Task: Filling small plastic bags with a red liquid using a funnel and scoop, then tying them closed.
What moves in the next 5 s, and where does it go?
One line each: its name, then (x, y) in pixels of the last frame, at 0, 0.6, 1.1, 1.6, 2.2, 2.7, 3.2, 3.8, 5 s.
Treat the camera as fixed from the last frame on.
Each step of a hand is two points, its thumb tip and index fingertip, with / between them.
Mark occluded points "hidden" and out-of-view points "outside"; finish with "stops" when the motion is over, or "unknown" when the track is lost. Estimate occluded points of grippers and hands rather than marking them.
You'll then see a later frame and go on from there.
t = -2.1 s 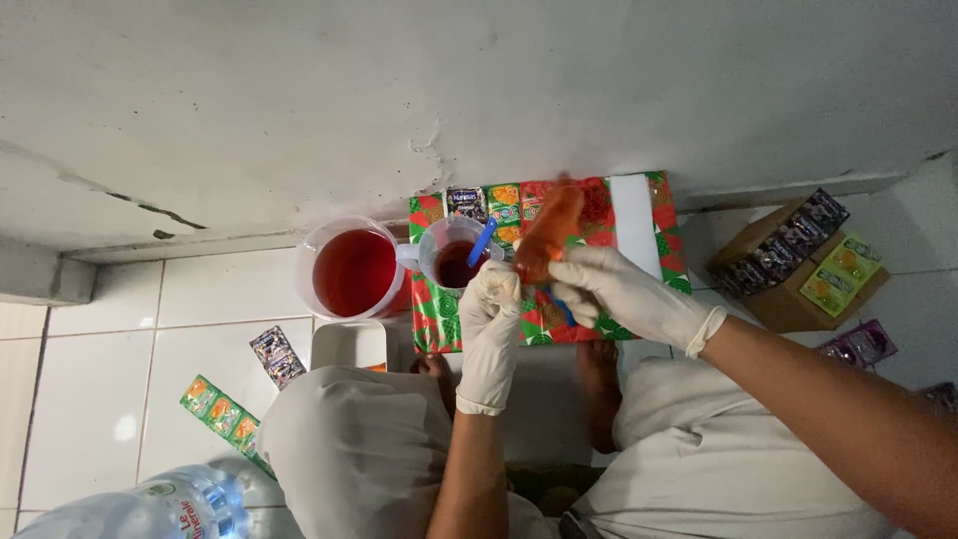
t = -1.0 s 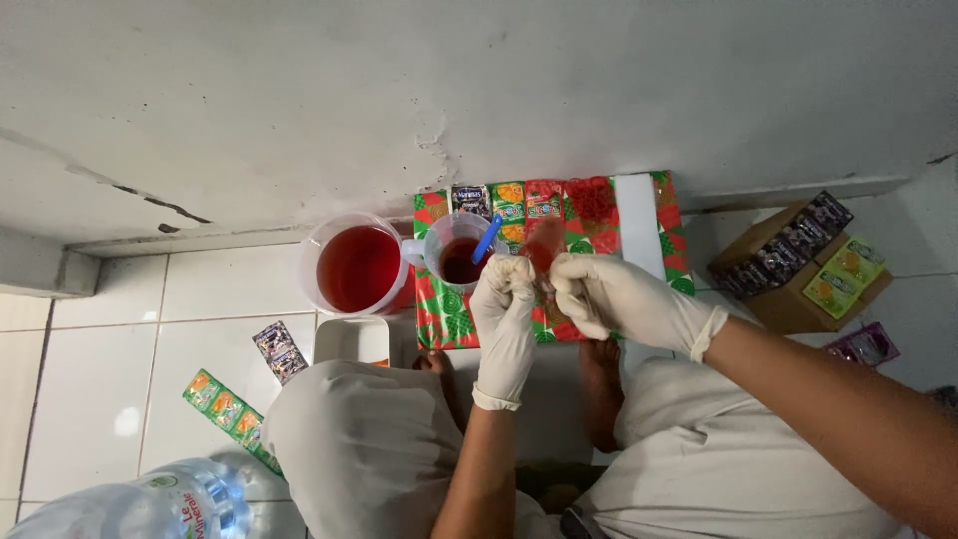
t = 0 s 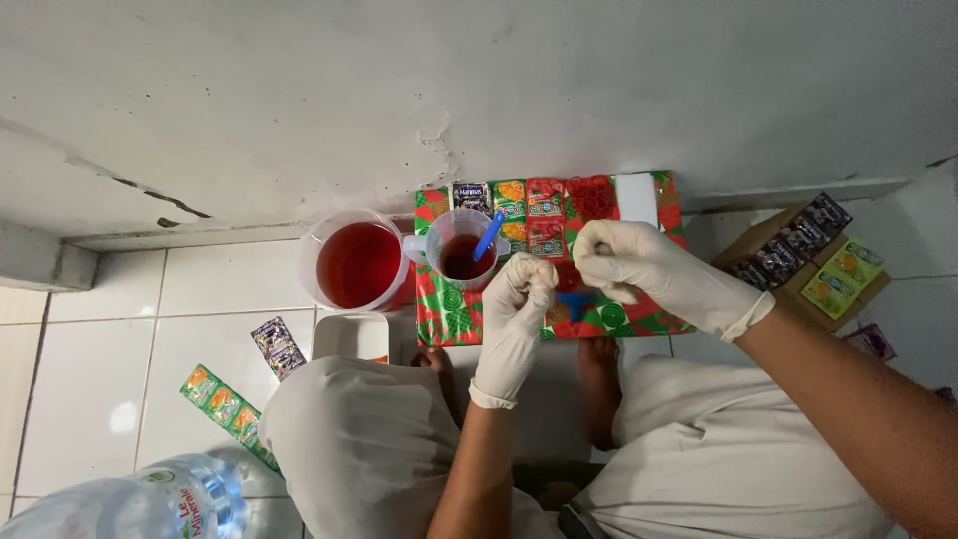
small plastic bag of red liquid: (566, 280) (582, 246) (601, 239) (602, 317) (548, 229) (601, 270) (562, 285) (565, 249) (553, 292)
left hand: (553, 269)/(561, 299) (544, 274)/(555, 301) (547, 272)/(554, 297) (547, 279)/(557, 299) (537, 269)/(551, 287) (543, 273)/(555, 296) (554, 270)/(563, 280) (502, 261)/(506, 268) (569, 274)/(564, 282)
right hand: (579, 253)/(591, 267) (577, 297)/(578, 308) (573, 263)/(599, 297) (572, 268)/(599, 283) (570, 274)/(582, 288) (578, 250)/(594, 284) (577, 247)/(592, 274) (558, 283)/(557, 311) (567, 293)/(563, 252)

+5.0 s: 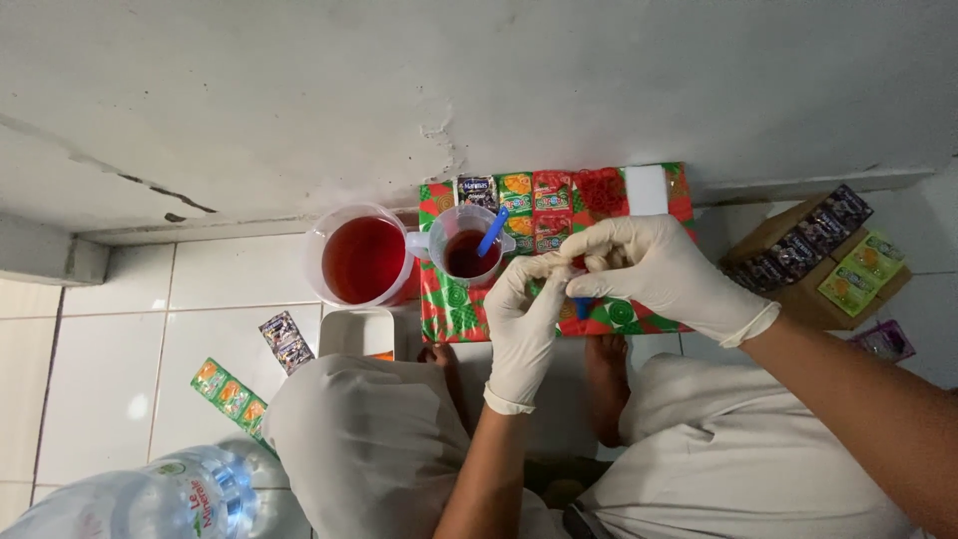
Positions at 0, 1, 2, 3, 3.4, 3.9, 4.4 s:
small plastic bag of red liquid: (557, 289) (560, 296) (560, 287) (551, 300) (548, 300) (545, 316) (555, 326)
left hand: (573, 271)/(568, 279) (561, 263)/(564, 249) (566, 269)/(574, 258) (538, 260)/(545, 269) (559, 276)/(563, 278) (551, 276)/(555, 297) (554, 272)/(567, 272)
right hand: (572, 290)/(567, 248) (561, 276)/(559, 246) (574, 263)/(565, 251) (568, 251)/(550, 265) (573, 281)/(568, 274) (572, 280)/(556, 273) (572, 266)/(558, 256)

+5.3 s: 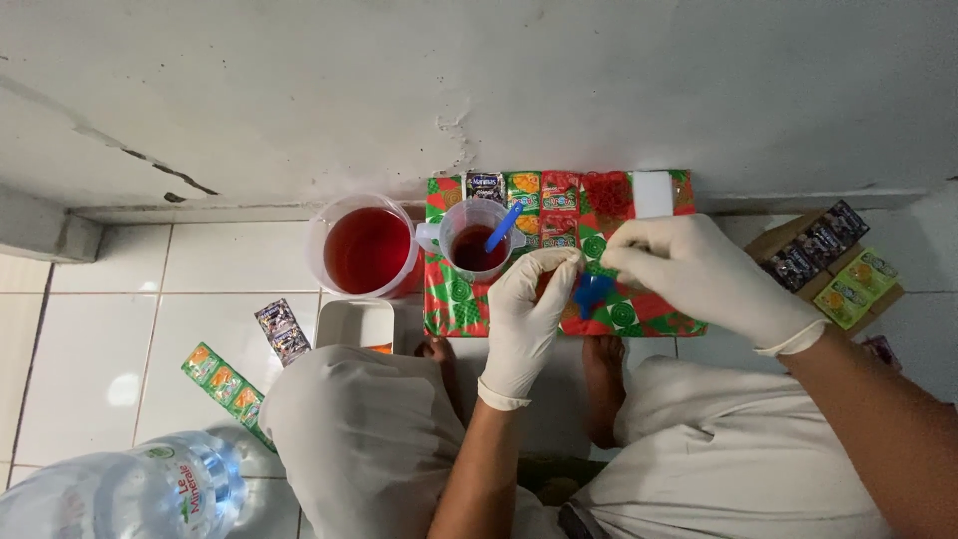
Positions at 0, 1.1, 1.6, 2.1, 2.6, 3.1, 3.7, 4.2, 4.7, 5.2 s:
small plastic bag of red liquid: (552, 292) (547, 300) (550, 300) (563, 292) (570, 288) (574, 296) (572, 300) (575, 311) (581, 331) (574, 341)
left hand: (572, 265)/(576, 265) (571, 267)/(569, 266) (573, 280)/(573, 283) (583, 288)/(591, 284) (596, 283)/(583, 226) (606, 286)/(610, 264) (608, 293)/(608, 278) (604, 290)/(607, 272) (597, 281)/(602, 280) (574, 280)/(589, 285)
right hand: (618, 256)/(603, 274) (604, 262)/(572, 248) (585, 278)/(574, 260) (596, 267)/(583, 269) (613, 260)/(592, 255) (620, 267)/(592, 268) (621, 278)/(597, 281) (611, 282)/(614, 268) (614, 273)/(628, 277) (620, 293)/(607, 280)

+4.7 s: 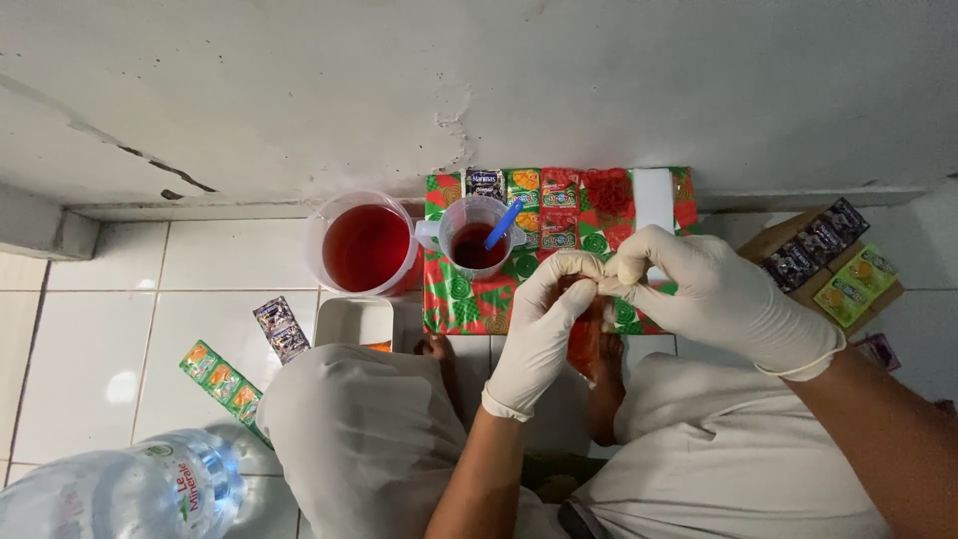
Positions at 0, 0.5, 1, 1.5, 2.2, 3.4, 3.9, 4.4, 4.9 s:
small plastic bag of red liquid: (582, 329) (576, 340) (571, 348) (568, 348) (572, 328) (553, 306) (549, 301) stops
left hand: (599, 279)/(604, 278) (576, 278)/(591, 283) (585, 286)/(596, 293) (581, 291)/(587, 279) (573, 278)/(584, 271) (557, 266)/(565, 257) (577, 270)/(577, 279) (574, 272)/(577, 281) (567, 269)/(568, 278)
right hand: (617, 271)/(631, 275) (622, 291)/(610, 277) (613, 293)/(600, 279) (611, 290)/(573, 264) (605, 282)/(578, 250) (606, 289)/(614, 291) (608, 297)/(596, 298) (597, 262)/(578, 261) (629, 278)/(633, 290)

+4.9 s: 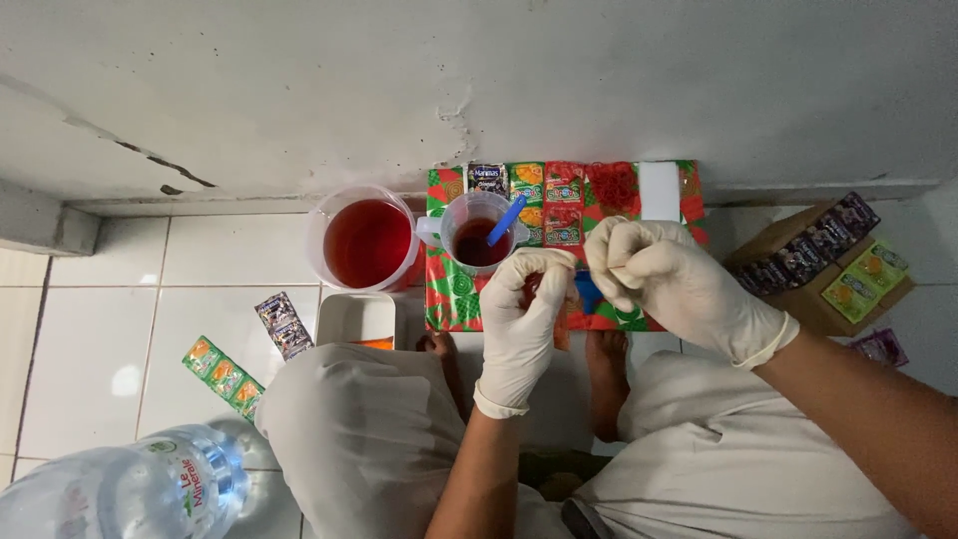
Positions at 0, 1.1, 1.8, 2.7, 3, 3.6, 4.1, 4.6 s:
small plastic bag of red liquid: (548, 299) (556, 301) (563, 308) (565, 307) (568, 308) (564, 310) (558, 319) (525, 290)
left hand: (570, 264)/(571, 273) (601, 291)/(598, 284) (589, 311)/(591, 300) (588, 308)/(594, 272) (593, 304)/(601, 277) (594, 289)/(598, 256) (565, 283)/(578, 248) (447, 250)/(498, 210)
right hand: (633, 273)/(637, 285) (608, 260)/(590, 256) (609, 283)/(588, 280) (608, 280)/(593, 277) (604, 269)/(593, 272) (597, 270)/(586, 258) (630, 245)/(592, 210) (546, 311)/(533, 305)

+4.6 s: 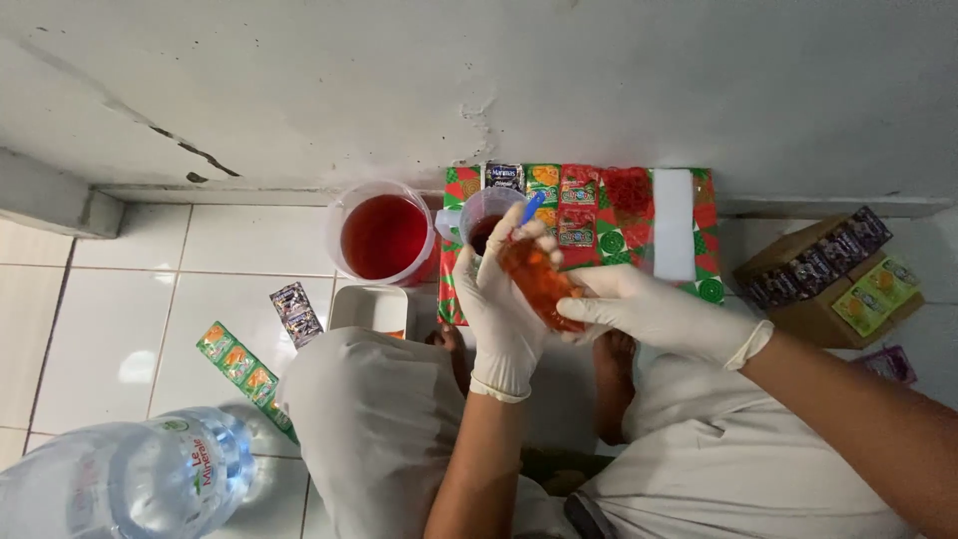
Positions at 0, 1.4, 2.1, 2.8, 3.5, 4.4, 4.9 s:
small plastic bag of red liquid: (542, 284) (303, 281) (360, 328) (395, 336) (394, 354) (391, 358) (376, 353)
left hand: (468, 242)/(519, 206) (276, 305)/(253, 262) (360, 349)/(343, 315) (370, 323)/(375, 323) (395, 383)/(385, 322) (399, 380)/(371, 329) (397, 363)/(362, 324)
right hand: (561, 305)/(548, 300) (308, 236)/(309, 271) (364, 316)/(369, 316) (373, 326)/(391, 308) (401, 349)/(406, 347) (414, 360)/(398, 333) (367, 360)/(365, 344)

